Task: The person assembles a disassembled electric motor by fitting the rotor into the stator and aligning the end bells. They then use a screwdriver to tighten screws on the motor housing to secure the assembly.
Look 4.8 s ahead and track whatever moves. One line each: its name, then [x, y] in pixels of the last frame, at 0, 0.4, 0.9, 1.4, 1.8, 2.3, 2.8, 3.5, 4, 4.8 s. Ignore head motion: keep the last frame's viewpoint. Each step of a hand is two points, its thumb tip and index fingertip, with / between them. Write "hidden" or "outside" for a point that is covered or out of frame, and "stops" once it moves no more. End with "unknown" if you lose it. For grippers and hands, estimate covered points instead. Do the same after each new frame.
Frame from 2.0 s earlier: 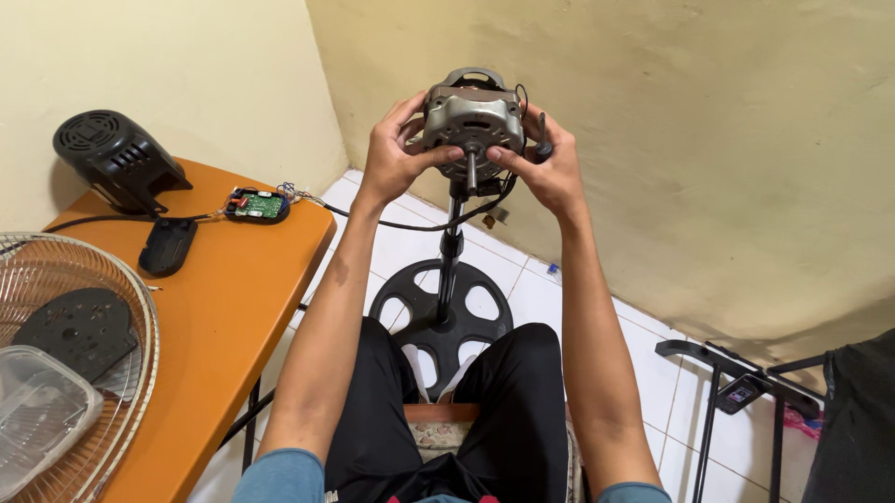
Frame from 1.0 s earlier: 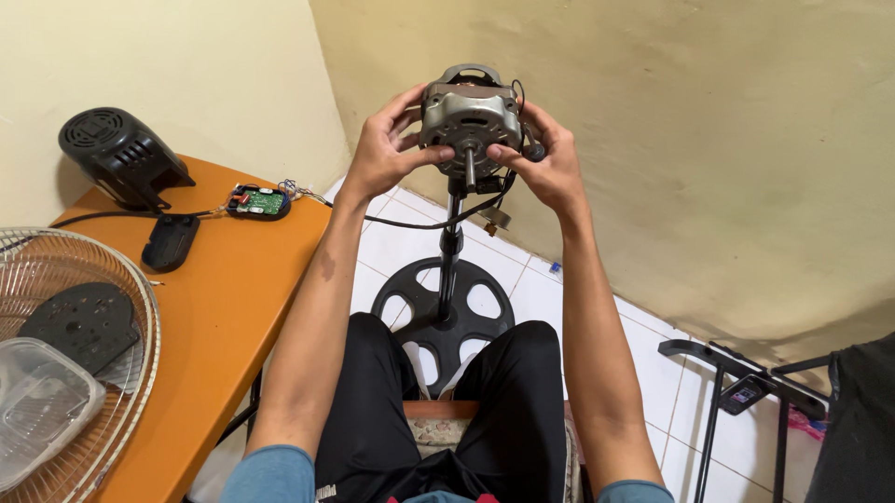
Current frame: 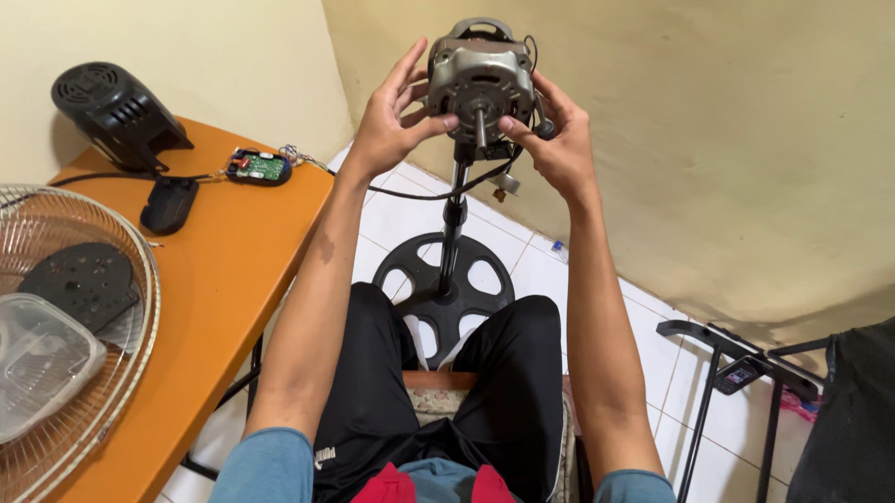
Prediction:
fan motor body with copper-wound stator: [481, 47] [482, 40] [483, 36] [479, 32] [481, 67] [489, 72] [479, 72] [482, 36] [485, 60] [487, 57]
silver end bell with rotor and shaft: [481, 95] [468, 86] [466, 80] [481, 80] [511, 82] [524, 80] [510, 87] [470, 86] [448, 87] [488, 104]
black-handled screwdriver: [544, 126] [531, 130] [532, 128] [548, 114] [549, 95] [548, 84] [559, 109] [558, 149] [534, 167] [534, 163]
left hand: [453, 128]/[424, 44] [438, 103]/[427, 46] [436, 95]/[424, 41] [455, 108]/[426, 41] [481, 105]/[436, 82] [498, 106]/[450, 111] [502, 123]/[438, 81] [420, 76]/[426, 42] [407, 65]/[441, 75] [442, 90]/[436, 51]
right hand: [500, 123]/[525, 69] [489, 121]/[524, 76] [498, 111]/[520, 85] [520, 92]/[517, 71] [533, 57]/[505, 79] [517, 85]/[500, 69] [535, 73]/[513, 94] [509, 125]/[519, 120] [488, 143]/[494, 144] [509, 126]/[538, 105]

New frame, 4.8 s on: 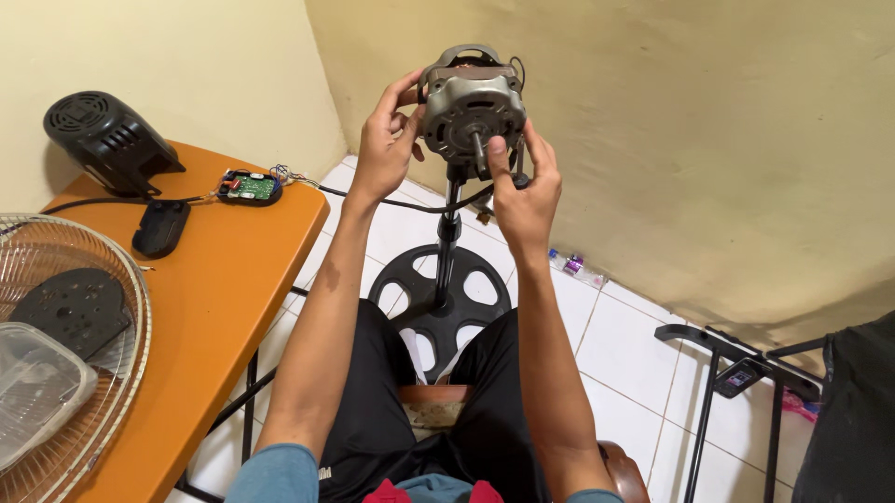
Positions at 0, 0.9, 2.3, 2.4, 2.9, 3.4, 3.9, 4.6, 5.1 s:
silver end bell with rotor and shaft: [473, 120] [476, 117] [495, 132] [494, 130] [508, 152] [516, 142] [502, 140] [489, 130] [486, 125]
black-handled screwdriver: [520, 176] hidden hidden hidden [534, 195] [560, 183] [543, 171] [525, 159] [522, 151]
left hand: [427, 108]/[421, 70] [437, 123]/[423, 80] [448, 128]/[416, 68] [455, 129]/[422, 66] [458, 128]/[425, 69] [459, 129]/[426, 71] [460, 129]/[426, 71] [453, 127]/[425, 72] [449, 127]/[424, 74]
right hand: [494, 140]/[523, 119] [422, 148]/[535, 81] [450, 155]/[541, 94] [449, 154]/[539, 93] [470, 178]/[552, 126] [561, 129]/[530, 133] [541, 107]/[500, 139] [523, 87]/[497, 134] [517, 77]/[492, 129]

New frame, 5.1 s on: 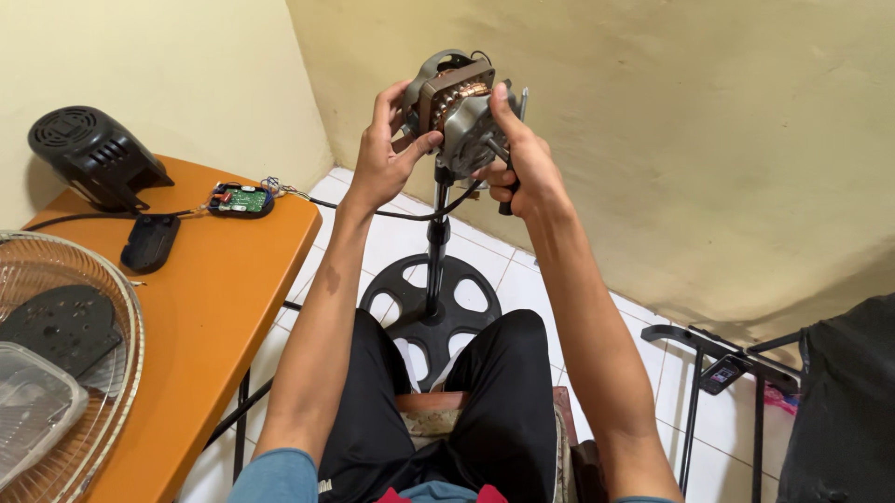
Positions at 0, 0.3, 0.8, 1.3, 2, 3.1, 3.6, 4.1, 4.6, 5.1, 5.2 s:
silver end bell with rotor and shaft: [477, 133] [471, 131] [471, 131] [470, 131] [481, 133] [478, 133] [471, 126] [462, 126] stops
black-handled screwdriver: [513, 156] [502, 172] [509, 164] [484, 164] [501, 166] [496, 171] [490, 165] [550, 157] [523, 146] stops
left hand: [441, 135]/[414, 84] [466, 161]/[410, 78] [460, 156]/[412, 76] [460, 157]/[409, 77] [448, 137]/[415, 79] [446, 142]/[417, 86] [432, 131]/[412, 84] [448, 144]/[413, 78] [435, 151]/[425, 83] stops
right hand: [506, 85]/[483, 136] [494, 85]/[476, 149] [461, 150]/[473, 160] [475, 161]/[482, 153] [491, 150]/[489, 146] [487, 147]/[492, 146] [481, 140]/[483, 139] [509, 128]/[527, 103] [474, 149]/[490, 95] stops

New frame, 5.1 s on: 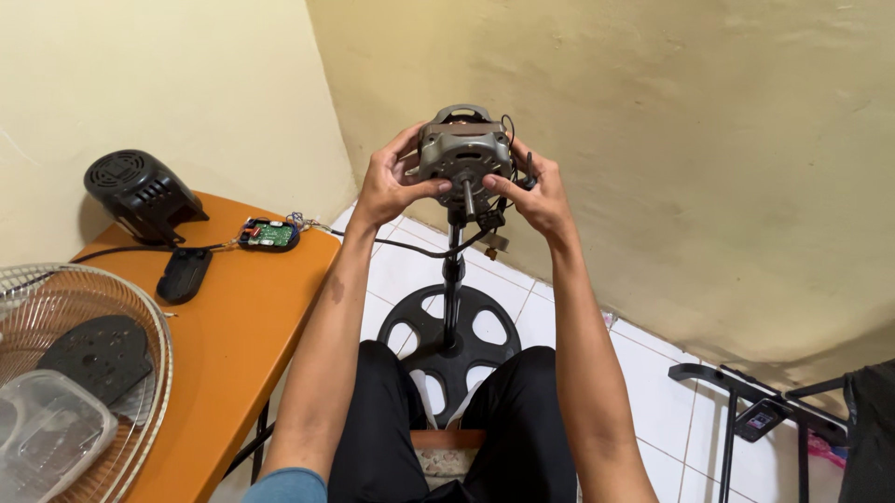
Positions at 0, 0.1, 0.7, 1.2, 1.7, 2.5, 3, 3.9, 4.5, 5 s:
fan motor body with copper-wound stator: [463, 130] [462, 131] [462, 132] [461, 129] [428, 170] stops
black-handled screwdriver: [529, 179] [529, 178] [530, 179] [525, 184] [589, 204] [446, 290] [307, 311] [135, 368] [300, 249] [304, 258]
clear plastic container of screws: [49, 435] [49, 435] [49, 435] [49, 435] [49, 435] [49, 435] [49, 435] [62, 414] [239, 264] [243, 273]
left hand: [446, 188]/[436, 124] [446, 191]/[434, 125] [442, 187]/[427, 125] [440, 184]/[422, 123] [395, 186]/[359, 143] [431, 262]/[435, 254] [280, 293]/[286, 291] [12, 470]/[2, 462] [219, 314]/[187, 290] [227, 321]/[196, 299]
right hand: [482, 180]/[494, 130] [482, 183]/[494, 131] [484, 182]/[502, 133] [484, 177]/[502, 131] [572, 170]/[573, 160] [429, 273]/[425, 281] [311, 327]/[306, 313] [120, 381]/[152, 371] [286, 256]/[301, 262] [291, 267]/[298, 268]

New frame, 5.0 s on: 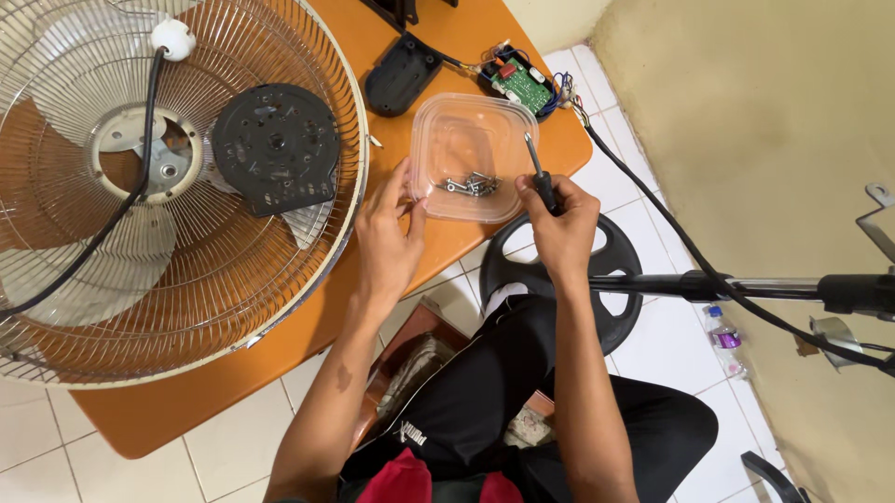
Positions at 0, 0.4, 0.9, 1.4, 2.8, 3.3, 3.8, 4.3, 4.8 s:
black-handled screwdriver: [543, 182] [536, 192] [536, 193] [533, 192] [529, 195] [525, 194] [525, 190] [547, 211] [624, 280]
clear plastic container of screws: [473, 158] [470, 164] [477, 162] [472, 165] [466, 175] [468, 167] [484, 148] [482, 161] [482, 161]
small metal screw: hidden hidden hidden hidden hidden hidden [472, 191] [474, 208] [611, 227]
left hand: [421, 202]/[407, 157] [432, 204]/[455, 173] [460, 186]/[471, 176] [453, 181]/[467, 164] [460, 190]/[464, 178] [455, 187]/[462, 171] [460, 195]/[468, 180] [459, 210]/[478, 195] [602, 230]/[611, 210]
right hand: [522, 183]/[524, 186] [518, 190]/[519, 192] [520, 194]/[521, 200] [517, 194]/[522, 206] [516, 200]/[523, 206] [511, 197]/[523, 211] [512, 195]/[525, 198] [535, 212]/[532, 207] [623, 290]/[617, 272]

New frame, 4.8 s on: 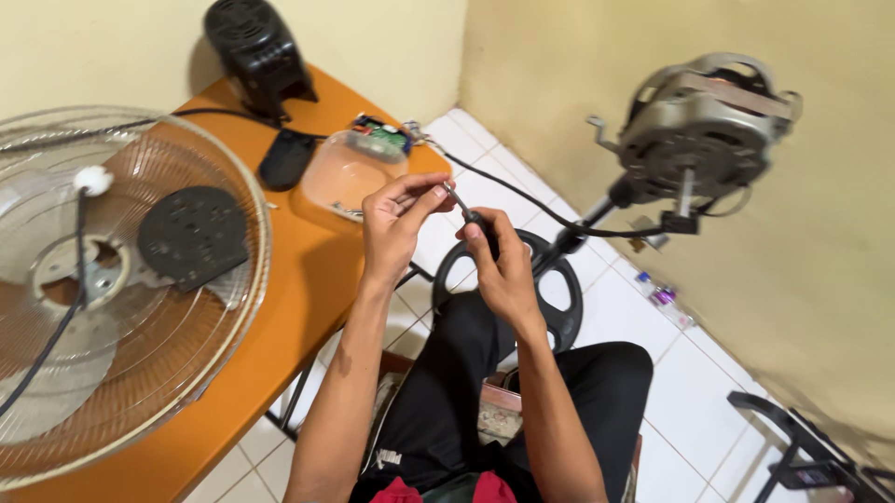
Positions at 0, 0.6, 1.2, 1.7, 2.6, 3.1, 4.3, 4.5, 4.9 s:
fan motor body with copper-wound stator: [717, 98] [717, 98] [717, 98] [717, 98] [717, 98] [717, 98] [699, 98] stops
silver end bell with rotor and shaft: [695, 145] [695, 145] [695, 145] [695, 145] [695, 145] [695, 145] [678, 154] [680, 155] [669, 158]
black-handled screwdriver: [473, 219] [574, 262] [591, 280] [589, 280] [553, 322] [564, 297] [576, 266] stops
small metal screw: [447, 186] [571, 226] [596, 241] [602, 246] [615, 257] hidden hidden hidden hidden
left hand: [440, 189]/[444, 175] [562, 232]/[572, 215] [588, 245]/[594, 231] [621, 264]/[637, 247] [595, 257]/[598, 263] [587, 241]/[591, 245] [612, 199]/[623, 194] stops
right hand: [471, 225]/[469, 217] [573, 277]/[575, 260] [594, 289]/[604, 266] [628, 261]/[625, 253] [619, 268]/[625, 251] [556, 308]/[563, 292] [749, 133]/[735, 108] [751, 136]/[737, 111] [743, 138]/[734, 119]

